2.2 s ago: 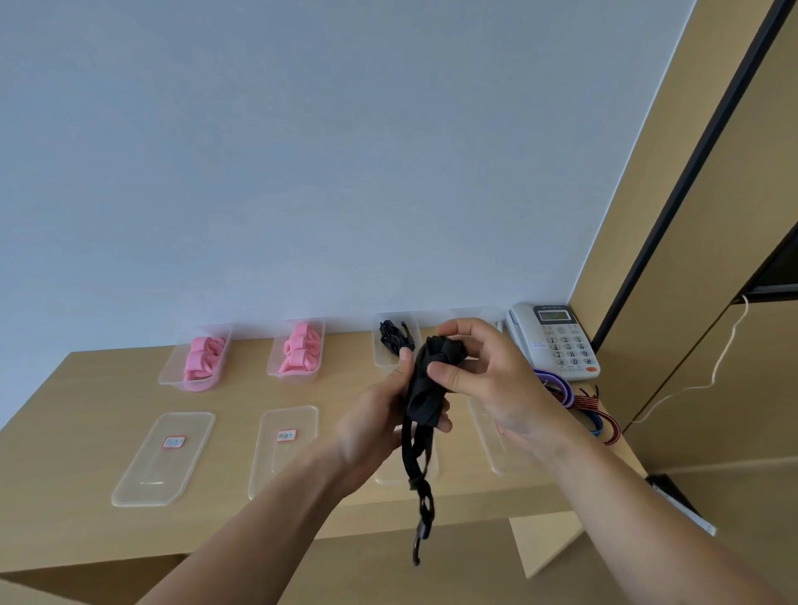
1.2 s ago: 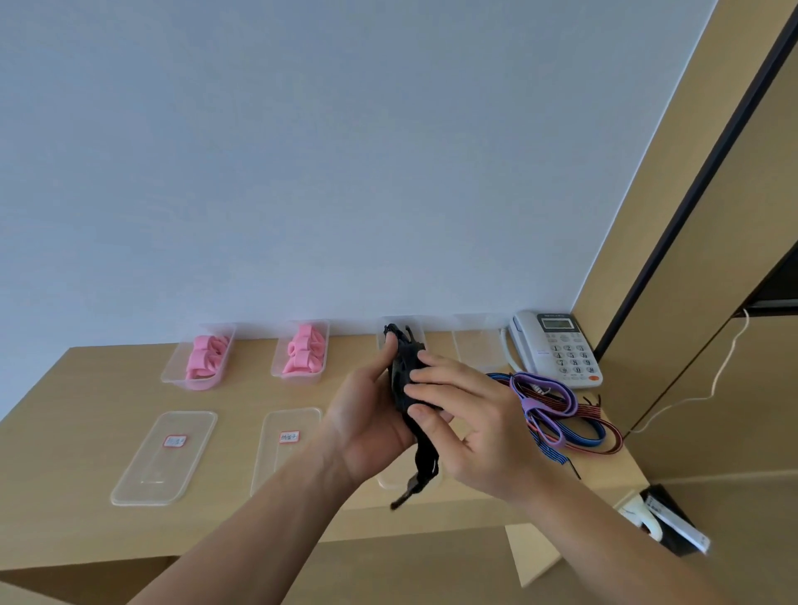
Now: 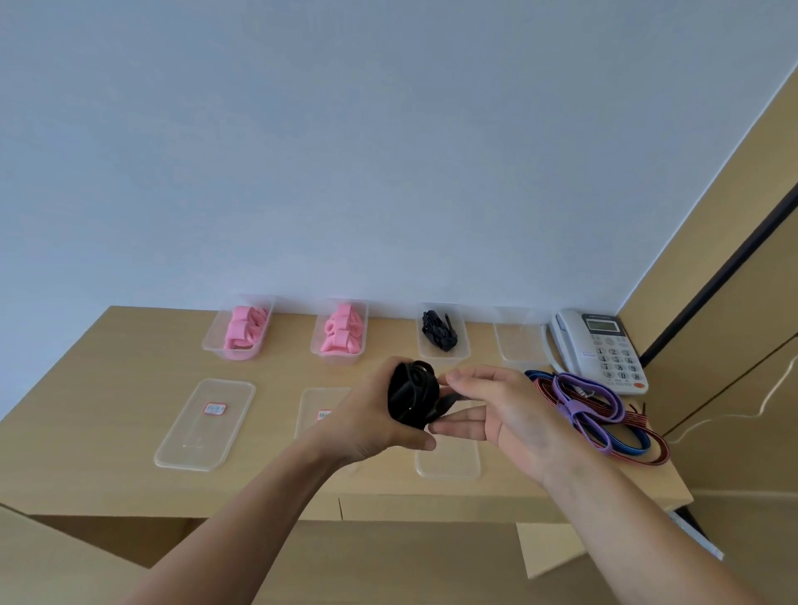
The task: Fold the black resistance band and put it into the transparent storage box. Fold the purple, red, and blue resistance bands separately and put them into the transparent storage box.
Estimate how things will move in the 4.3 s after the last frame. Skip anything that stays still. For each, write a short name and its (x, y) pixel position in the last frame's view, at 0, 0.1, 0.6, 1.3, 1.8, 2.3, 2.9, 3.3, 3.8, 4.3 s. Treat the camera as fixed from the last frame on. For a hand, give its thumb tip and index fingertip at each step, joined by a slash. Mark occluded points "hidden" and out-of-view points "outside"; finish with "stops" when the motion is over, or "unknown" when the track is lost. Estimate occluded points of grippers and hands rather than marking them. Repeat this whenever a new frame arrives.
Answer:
black resistance band: (414, 393) (400, 388) (405, 380) (444, 337) (438, 333) (442, 336) stops
left hand: (428, 445)/(424, 378) (408, 437)/(407, 383) (420, 396)/(420, 375) (452, 352)/(438, 305) (426, 340)/(431, 321) (433, 328)/(435, 324) (451, 344)/(442, 319) (504, 386)/(510, 371) (521, 419)/(534, 406) (564, 415)/(562, 398)
right hand: (447, 381)/(438, 385) (431, 365)/(424, 365) (430, 361)/(426, 349) (443, 333)/(441, 331) (436, 338)/(440, 334) (444, 323)/(450, 313) (465, 326)/(459, 314) (558, 387)/(558, 374) (573, 425)/(592, 400) (608, 418)/(607, 414)

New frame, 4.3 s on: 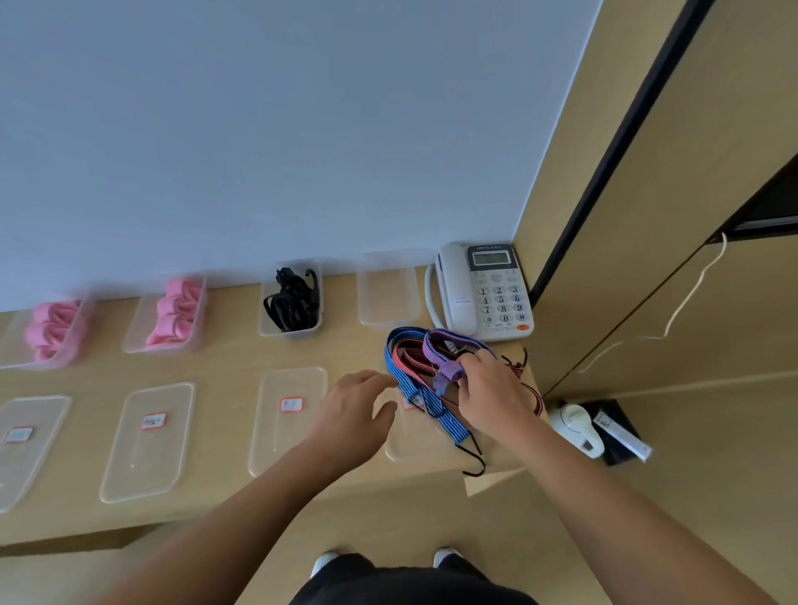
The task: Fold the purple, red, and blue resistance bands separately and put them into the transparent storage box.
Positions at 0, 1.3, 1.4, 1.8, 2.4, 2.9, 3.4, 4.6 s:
purple striped resistance band: (451, 359) (497, 309) (506, 319) (513, 330) (530, 317) (507, 394) outside (436, 501)
red striped resistance band: (443, 372) (492, 398) (491, 403) (476, 403) (476, 423) (484, 503) hidden outside
left hand: (389, 397)/(395, 374) (466, 389)/(467, 375) (461, 380)/(465, 384) (451, 349)/(458, 357) (491, 387)/(505, 356) (483, 494)/(479, 484) outside (447, 524)/(471, 507)
right hand: (464, 381)/(465, 376) (510, 321)/(499, 306) (520, 330)/(508, 318) (521, 335)/(514, 325) (532, 325)/(532, 305) (515, 424)/(512, 400) outside (476, 467)/(473, 446)

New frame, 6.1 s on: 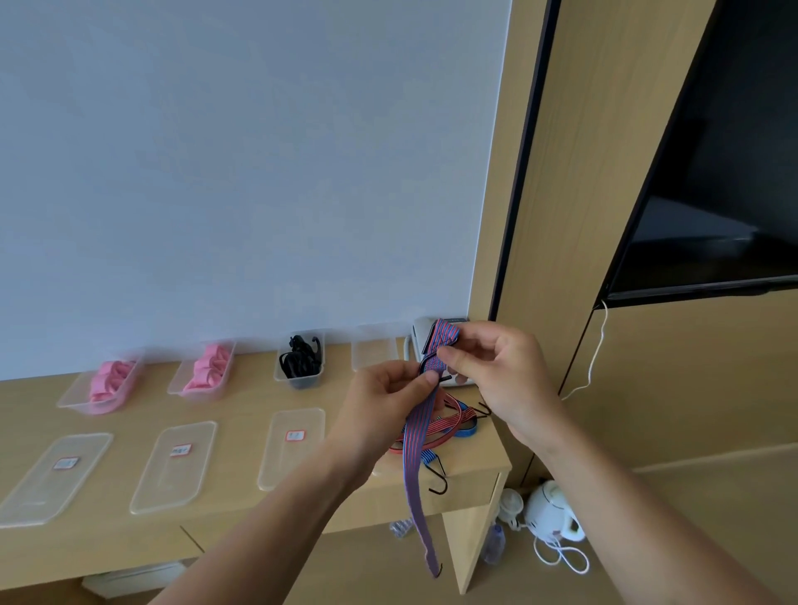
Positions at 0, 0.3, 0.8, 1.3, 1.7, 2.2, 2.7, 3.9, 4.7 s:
purple striped resistance band: (430, 372) (424, 375) (422, 395) (412, 392) (420, 386) (426, 370) (425, 389) (423, 390) (409, 396)
left hand: (432, 374)/(440, 387) (420, 376)/(430, 387) (412, 365)/(432, 379) (406, 374)/(426, 372) (410, 370)/(411, 375) (420, 358)/(436, 395) (411, 371)/(439, 390) (417, 375)/(432, 397) (395, 355)/(430, 389)
right hand: (439, 349)/(435, 335) (431, 355)/(427, 341) (448, 385)/(426, 369) (420, 405)/(411, 387) (414, 388)/(412, 357) (424, 367)/(428, 338) (432, 368)/(428, 360) (425, 387)/(418, 362) (430, 386)/(409, 374)

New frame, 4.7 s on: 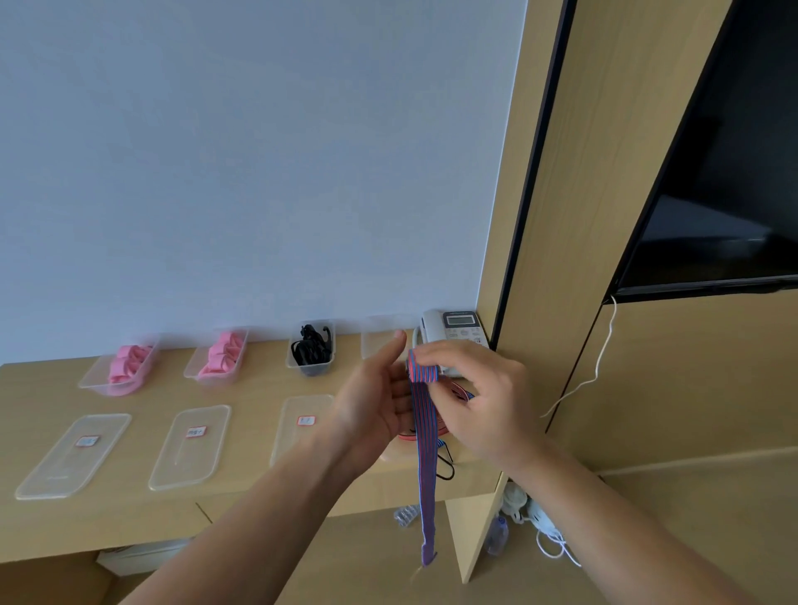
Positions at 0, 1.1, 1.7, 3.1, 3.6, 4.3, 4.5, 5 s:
purple striped resistance band: (424, 375) (423, 367) (428, 349) (429, 360) (420, 380) (412, 377) (417, 376) (433, 352)
left hand: (410, 337)/(443, 370) (425, 340)/(435, 364) (407, 331)/(438, 378) (416, 345)/(440, 384) (412, 339)/(438, 374) (409, 355)/(427, 359) (417, 354)/(418, 356) (421, 341)/(447, 393)
right hand: (443, 367)/(424, 354) (415, 378)/(421, 337) (424, 355)/(428, 325) (428, 359)/(428, 326) (441, 369)/(425, 351) (406, 389)/(408, 344) (410, 389)/(405, 347) (425, 357)/(435, 320)

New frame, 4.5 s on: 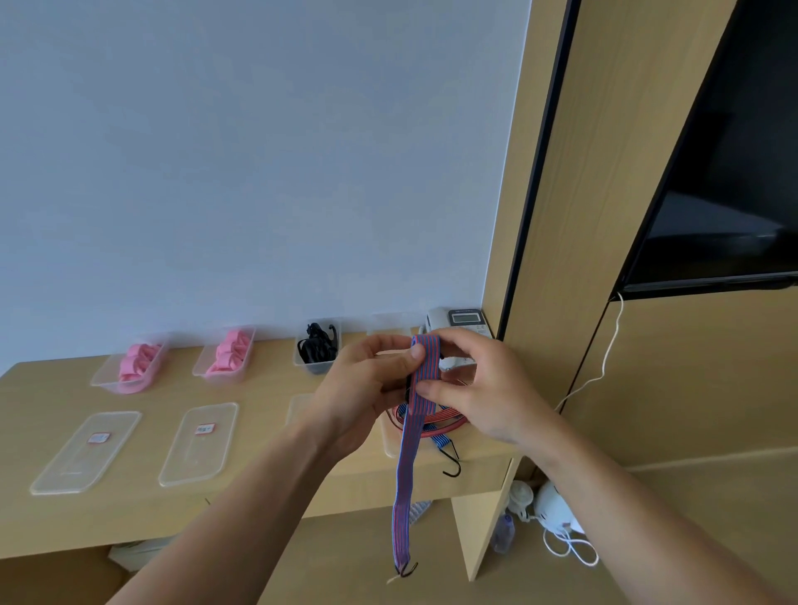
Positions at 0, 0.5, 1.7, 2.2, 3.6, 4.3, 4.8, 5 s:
purple striped resistance band: (424, 372) (440, 348) (433, 367) (443, 348) (431, 375) (434, 362) (427, 390) (428, 393)
left hand: (424, 350)/(424, 352) (428, 337)/(454, 389) (431, 354)/(448, 349) (433, 340)/(464, 375) (436, 350)/(447, 368) (416, 333)/(452, 375) (421, 360)/(439, 363) (429, 367)/(443, 365)
right hand: (417, 384)/(412, 343) (431, 353)/(441, 316) (431, 373)/(426, 337) (439, 354)/(451, 319) (430, 397)/(430, 341) (431, 377)/(437, 335) (431, 379)/(428, 366) (422, 395)/(418, 351)

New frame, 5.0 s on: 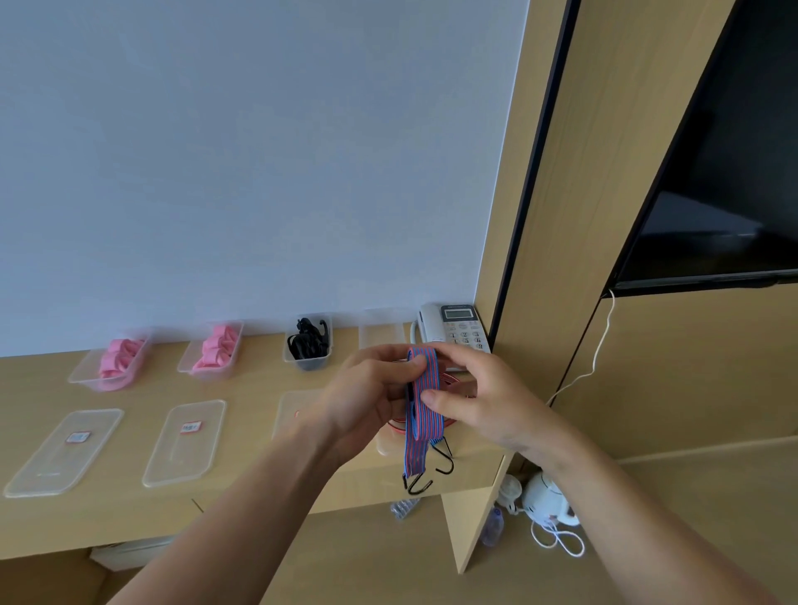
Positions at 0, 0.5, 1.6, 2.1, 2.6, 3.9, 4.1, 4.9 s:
purple striped resistance band: (425, 393) (433, 380) (438, 396) (394, 398) (329, 435) (373, 320) (376, 324) (386, 324)
left hand: (426, 366)/(440, 364) (427, 349)/(458, 377) (427, 355)/(449, 374) (385, 382)/(392, 379) (336, 433)/(324, 397) (374, 350)/(360, 331) (375, 353)/(366, 327) (407, 388)/(392, 373)
right hand: (420, 394)/(415, 350) (426, 381)/(436, 339) (444, 402)/(434, 375) (405, 449)/(405, 408) (348, 426)/(353, 414) (382, 330)/(379, 322) (383, 336)/(383, 328) (429, 392)/(425, 374)

